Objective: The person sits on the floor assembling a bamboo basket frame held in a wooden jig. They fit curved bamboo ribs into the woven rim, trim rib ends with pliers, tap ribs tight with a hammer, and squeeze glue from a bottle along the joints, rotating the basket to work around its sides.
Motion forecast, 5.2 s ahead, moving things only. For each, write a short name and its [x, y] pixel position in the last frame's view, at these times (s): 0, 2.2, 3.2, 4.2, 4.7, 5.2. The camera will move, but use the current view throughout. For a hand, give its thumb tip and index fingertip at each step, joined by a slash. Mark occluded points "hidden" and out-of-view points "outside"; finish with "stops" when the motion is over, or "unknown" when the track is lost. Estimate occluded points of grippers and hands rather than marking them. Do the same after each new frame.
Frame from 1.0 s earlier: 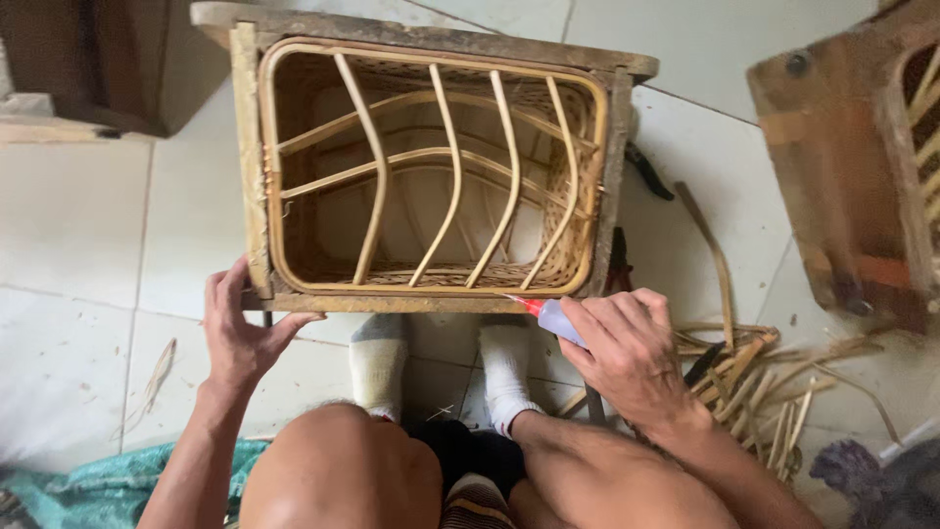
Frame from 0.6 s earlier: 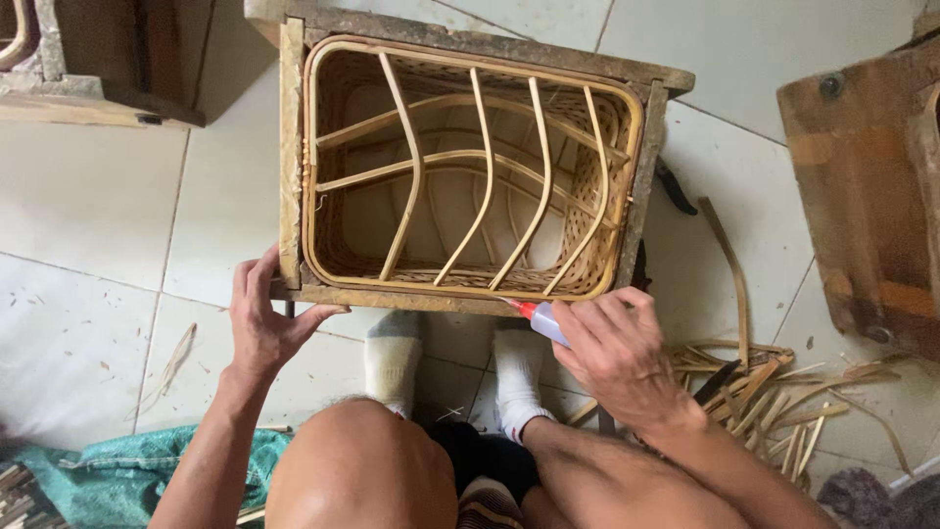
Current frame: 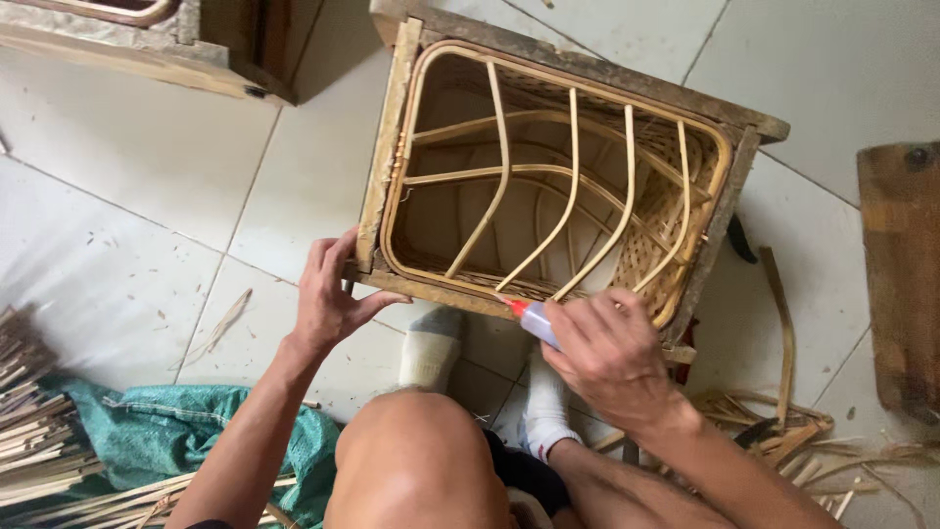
grey-brown wooden jig with woven basket: [555, 184] [530, 247] [268, 55] [282, 11] outside outside
reddish-brown wooden jig with woven basket: [903, 279] [903, 279] [903, 279] outside outside [863, 147]
small glue bottle with red cap: [538, 320] [840, 317] stops
right hand: [550, 343]/[556, 305] [733, 327]/[719, 340] [347, 185]/[370, 125] outside [882, 122]/[877, 160] [600, 214]/[627, 221]

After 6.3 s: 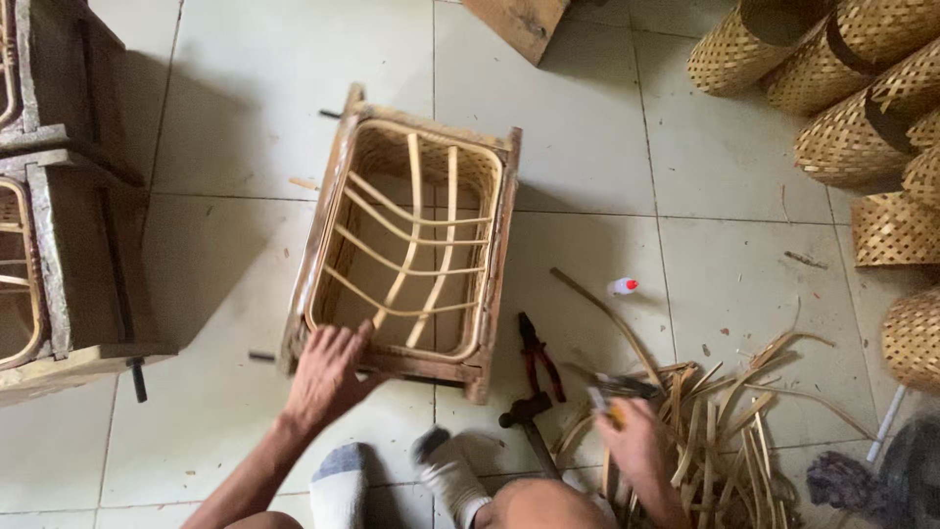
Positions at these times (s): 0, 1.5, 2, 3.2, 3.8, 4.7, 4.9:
reddish-brown wooden jig with woven basket: [408, 242] [386, 275] [382, 271] stops
dark ball-peen hammer: [535, 432] [545, 383] [528, 257] [426, 166] [340, 174] [359, 290] [370, 353]
left hand: [389, 375]/[367, 317] [320, 394]/[302, 356] [322, 393]/[299, 357] [324, 387]/[304, 364] [328, 375]/[313, 354] [269, 387]/[280, 361] [250, 396]/[257, 365]
right hand: [590, 410]/[604, 395] [544, 401]/[542, 387] [512, 267]/[516, 273] [409, 165]/[415, 176] [326, 180]/[340, 189] [352, 308]/[340, 283] [367, 362]/[347, 338]

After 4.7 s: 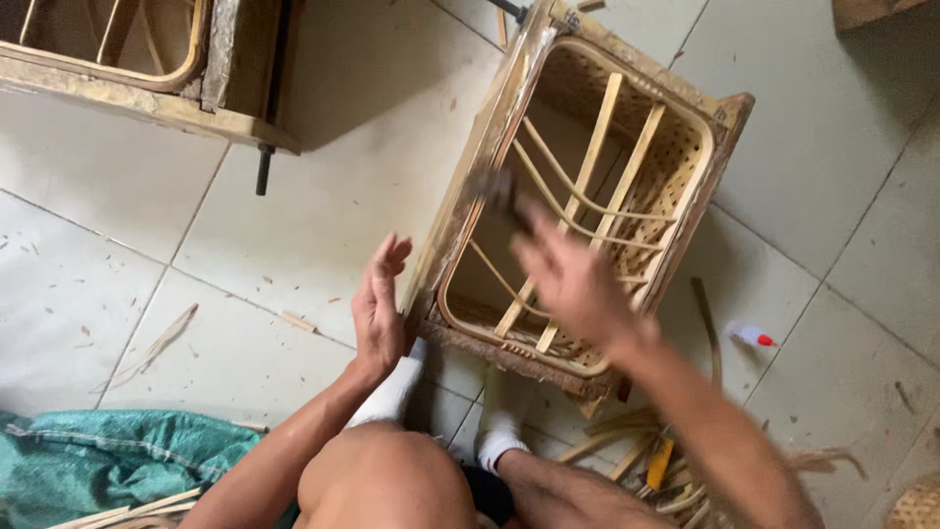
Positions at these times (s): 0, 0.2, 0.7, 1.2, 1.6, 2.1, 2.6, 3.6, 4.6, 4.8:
reddish-brown wooden jig with woven basket: [580, 213] [580, 213] [580, 213] [572, 231] [561, 231] [565, 223] [563, 209] [563, 226] [549, 215] [556, 218]
dark ball-peen hammer: [521, 220] [493, 290] [515, 411] [618, 445] [630, 425] [653, 361] [728, 220] [633, 443] [743, 232] [744, 170]
left hand: [379, 269]/[391, 239] [361, 272]/[371, 234] [374, 278]/[369, 236] [447, 373]/[467, 314] [439, 361]/[454, 323] [439, 277]/[430, 233] [450, 243]/[437, 202] [444, 357]/[472, 310] [438, 223]/[428, 190] [451, 227]/[439, 191]
right hand: [521, 248]/[516, 207] [498, 307]/[490, 270] [533, 432]/[532, 402] [613, 462]/[624, 431] [615, 446]/[620, 426] [649, 372]/[644, 358] [716, 220]/[707, 225] [578, 456]/[587, 439] [736, 251]/[717, 260] [737, 172]/[720, 188]

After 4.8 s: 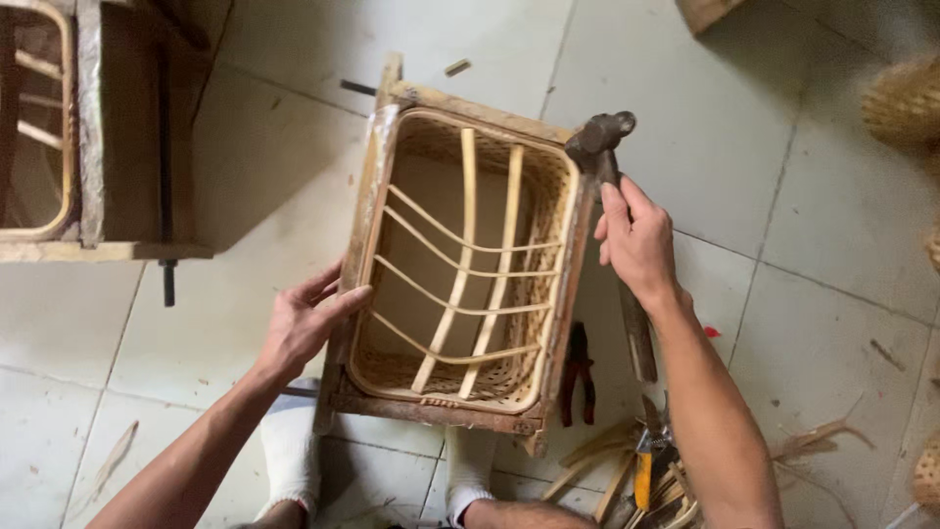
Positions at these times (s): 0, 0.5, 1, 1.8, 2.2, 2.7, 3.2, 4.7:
reddish-brown wooden jig with woven basket: [463, 262] [471, 267] [457, 264] [441, 269] [460, 266] stops
small glue bottle with red cap: [708, 332] [708, 332] [708, 332] [705, 335] [608, 239] [485, 134] [479, 128] [537, 149]
dark ball-peen hammer: [611, 184] [439, 119] [632, 371] [600, 378] stops
left hand: [361, 293]/[350, 261] [369, 291]/[353, 254] [385, 418]/[385, 365] [396, 448]/[399, 388] [377, 192]/[331, 135] [401, 164]/[364, 103] [401, 166]/[362, 104] [392, 167]/[362, 103]
right hand: [602, 188]/[596, 204] [444, 133]/[450, 151] [618, 380]/[639, 359] [682, 308]/[707, 312] [593, 257]/[613, 226] [487, 160]/[491, 117] [487, 151]/[488, 113] [540, 167]/[547, 139]

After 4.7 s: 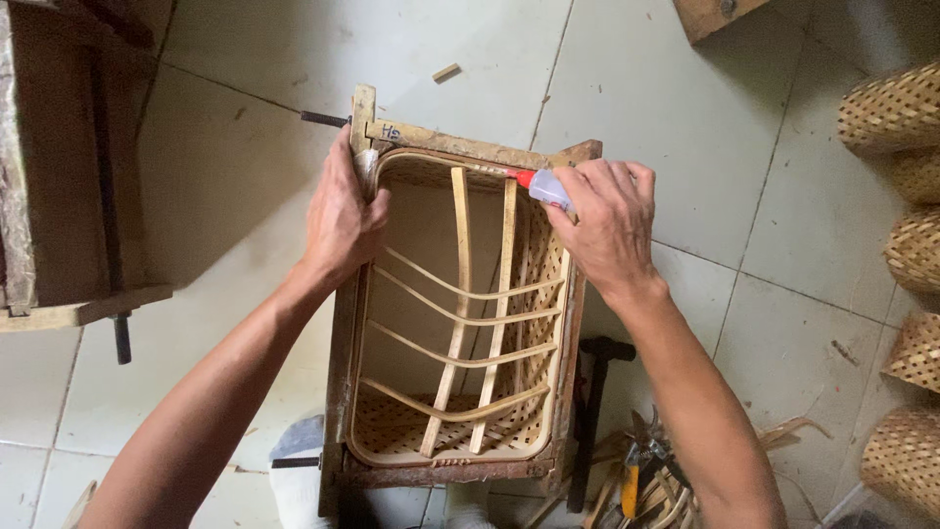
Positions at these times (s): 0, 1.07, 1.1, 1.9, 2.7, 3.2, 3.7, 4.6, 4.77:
small glue bottle with red cap: [545, 187] [614, 210] [617, 212] [588, 296] [583, 350] [577, 395] [569, 444] [555, 497] outside
left hand: [381, 193]/[345, 124] [370, 197]/[343, 127] [369, 197]/[344, 127] [366, 193]/[345, 126] [363, 189]/[344, 119] [367, 187]/[347, 120] [368, 186]/[353, 129] [370, 185]/[356, 149] [389, 182]/[379, 159]
right hand: [546, 201]/[556, 175] [613, 223]/[624, 205] [617, 227]/[629, 207] [594, 289]/[574, 301] [589, 344]/[568, 352] [581, 387]/[559, 393] [574, 434]/[553, 437] [557, 495]/[538, 489] [553, 527]/[538, 510]

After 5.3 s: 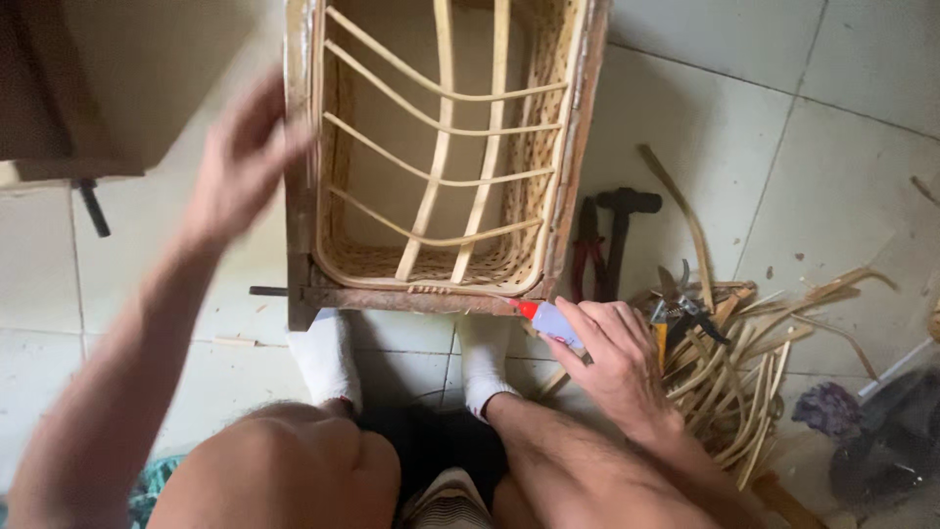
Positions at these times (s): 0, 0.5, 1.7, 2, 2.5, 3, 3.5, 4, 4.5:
reddish-brown wooden jig with woven basket: [444, 125] [449, 127] [456, 103] [461, 96] [455, 93] [459, 85] [458, 83] [456, 85] [447, 83]
small glue bottle with red cap: [554, 322] [548, 321] [475, 300] [446, 296] [434, 293] [407, 191] [312, 158] [326, 73] [319, 70]
left hand: [318, 128]/[297, 70] [337, 299]/[297, 227] [340, 287]/[297, 220] [332, 284]/[297, 221] [330, 287]/[298, 223] [310, 260]/[301, 221] [309, 253]/[299, 216] [306, 255]/[297, 215] [302, 257]/[298, 216]
right hand: [549, 340]/[561, 298] [546, 338]/[556, 299] [476, 318]/[477, 281] [446, 316]/[447, 277] [436, 313]/[438, 272] [426, 198]/[404, 163] [332, 142]/[298, 123] [334, 49]/[319, 44] [331, 43]/[307, 35]

